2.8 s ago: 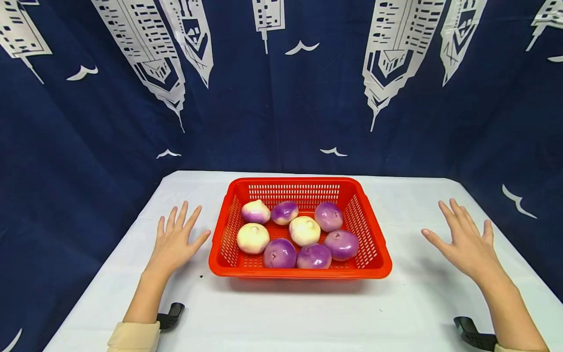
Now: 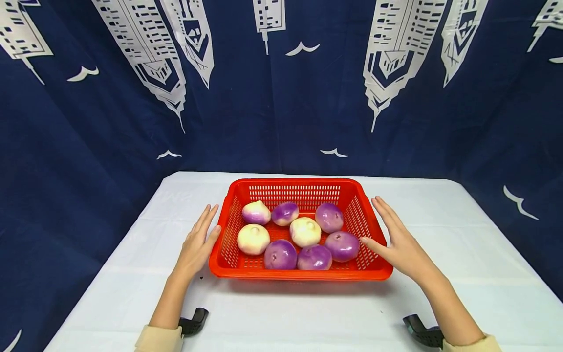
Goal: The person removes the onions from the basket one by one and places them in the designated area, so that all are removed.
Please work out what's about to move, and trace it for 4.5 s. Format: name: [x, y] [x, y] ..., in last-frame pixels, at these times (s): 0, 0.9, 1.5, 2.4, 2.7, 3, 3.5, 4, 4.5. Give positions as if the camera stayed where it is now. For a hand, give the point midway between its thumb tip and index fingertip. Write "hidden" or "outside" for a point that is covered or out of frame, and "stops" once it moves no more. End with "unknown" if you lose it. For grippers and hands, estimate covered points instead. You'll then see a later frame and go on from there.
purple onion: [342, 246] [342, 246] [342, 246] [339, 247] [338, 247] [337, 241] [337, 234] [350, 216] [373, 206]
left hand: [224, 216] [233, 216] [237, 220] [236, 223] stops
right hand: [372, 219] [342, 224] [333, 233] [337, 253] [335, 251] [334, 245] [335, 235] [351, 217] [378, 205]

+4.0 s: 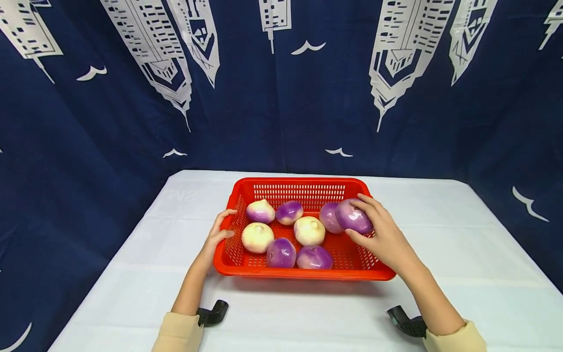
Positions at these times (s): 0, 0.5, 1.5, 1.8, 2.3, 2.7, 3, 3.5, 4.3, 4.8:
purple onion: [355, 216] [379, 206] [406, 207] [402, 214] [398, 223] stops
right hand: [355, 217] [383, 205] [411, 204] [409, 211] [405, 219] [403, 223] [401, 222] [402, 214] [394, 207] [367, 216]

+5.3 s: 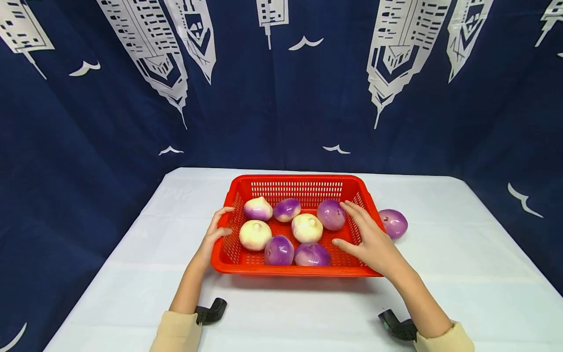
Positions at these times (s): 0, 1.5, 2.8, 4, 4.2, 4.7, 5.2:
purple onion with white underside: [312, 255] [312, 255] [314, 231] [363, 208] [379, 202] [407, 202] [426, 208]
right hand: [343, 223] [306, 253] [312, 233] [361, 210] [377, 204] [407, 200] [426, 204]

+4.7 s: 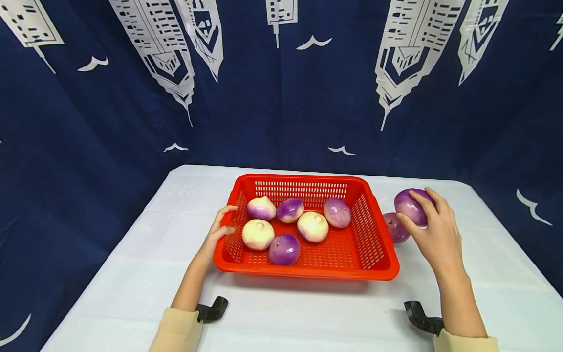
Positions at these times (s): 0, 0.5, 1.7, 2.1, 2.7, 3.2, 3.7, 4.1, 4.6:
purple onion with white underside: [413, 206] [432, 213] [423, 228] stops
right hand: [413, 204] [432, 208] [425, 222] [427, 218] [430, 204] [419, 199] [381, 210] [375, 202] [358, 168]

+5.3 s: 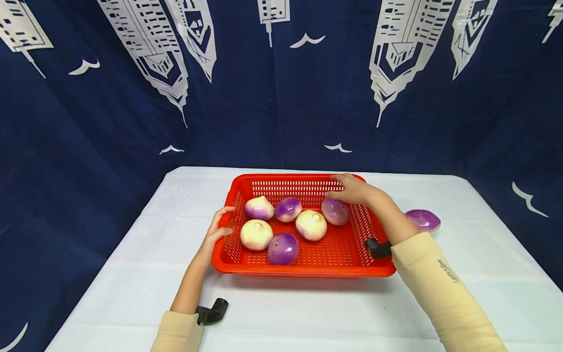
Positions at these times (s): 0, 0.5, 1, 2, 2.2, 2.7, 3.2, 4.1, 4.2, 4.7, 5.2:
pale purple onion: [335, 210] [335, 210] [335, 212] [329, 190] [332, 186] [353, 179] [388, 177] [455, 213] [456, 216] [454, 225] [456, 224]
right hand: [335, 186] [334, 207] [331, 210] [327, 187] [330, 182] [352, 175] [390, 174] [459, 204] [460, 209] [460, 217] [461, 215]

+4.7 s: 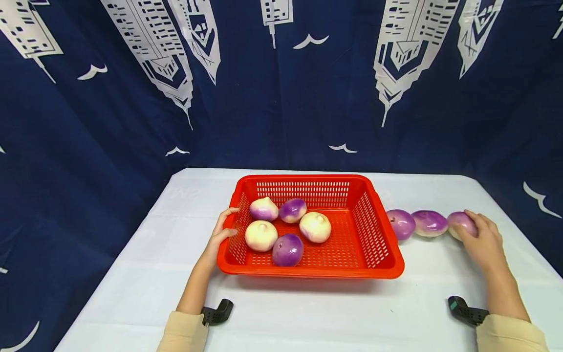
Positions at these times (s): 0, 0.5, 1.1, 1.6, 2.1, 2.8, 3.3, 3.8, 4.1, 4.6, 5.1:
right hand: [468, 217] [470, 216] [448, 197] [422, 187] [383, 175] [337, 168] [315, 175] [311, 183] [306, 182] [296, 192] [294, 203]

